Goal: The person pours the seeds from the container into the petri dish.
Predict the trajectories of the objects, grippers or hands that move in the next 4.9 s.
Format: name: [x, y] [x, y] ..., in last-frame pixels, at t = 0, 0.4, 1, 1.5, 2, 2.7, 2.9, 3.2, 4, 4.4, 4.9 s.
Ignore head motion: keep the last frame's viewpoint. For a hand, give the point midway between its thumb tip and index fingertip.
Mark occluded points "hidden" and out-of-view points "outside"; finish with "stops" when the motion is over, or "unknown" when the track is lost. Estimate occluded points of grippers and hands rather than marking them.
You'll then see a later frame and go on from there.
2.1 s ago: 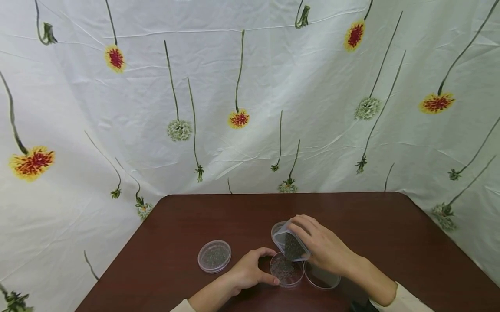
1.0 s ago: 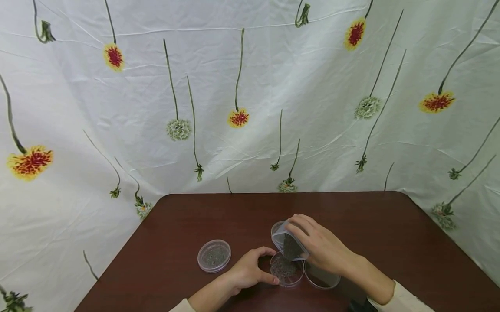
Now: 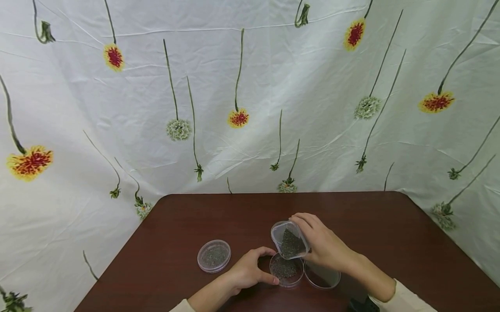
clear square plastic seed container: [293, 239] [292, 238] [294, 235] [295, 233] [296, 231] [297, 231] [296, 232] [296, 233] [311, 226] [325, 224] [343, 220]
right hand: [283, 237] [284, 236] [284, 234] [284, 233] [285, 229] [288, 226] [288, 227] [288, 227] [301, 221] [315, 219] [333, 217]

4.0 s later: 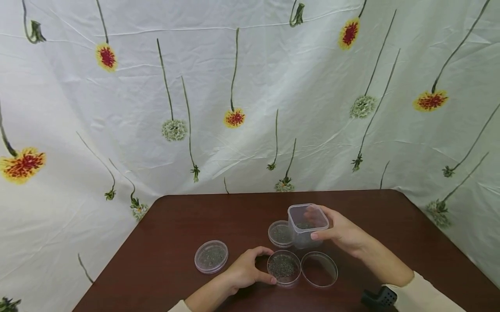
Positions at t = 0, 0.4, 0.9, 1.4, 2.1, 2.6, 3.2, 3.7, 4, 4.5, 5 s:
clear square plastic seed container: [308, 225] [321, 223] [339, 219] [361, 219] [377, 230] stops
right hand: [298, 221] [312, 218] [329, 216] [350, 216] [369, 224] [368, 225] [371, 215] [366, 202] [343, 209] [317, 225] [308, 258]

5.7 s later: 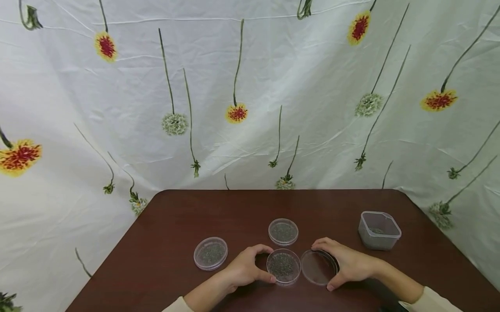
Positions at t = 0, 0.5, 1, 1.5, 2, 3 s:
clear round petri dish lid: [320, 267] [314, 260] [301, 257] [286, 262] [284, 264] [283, 265]
right hand: [308, 266] [302, 256] [286, 250] [278, 256] [274, 262] [274, 263]

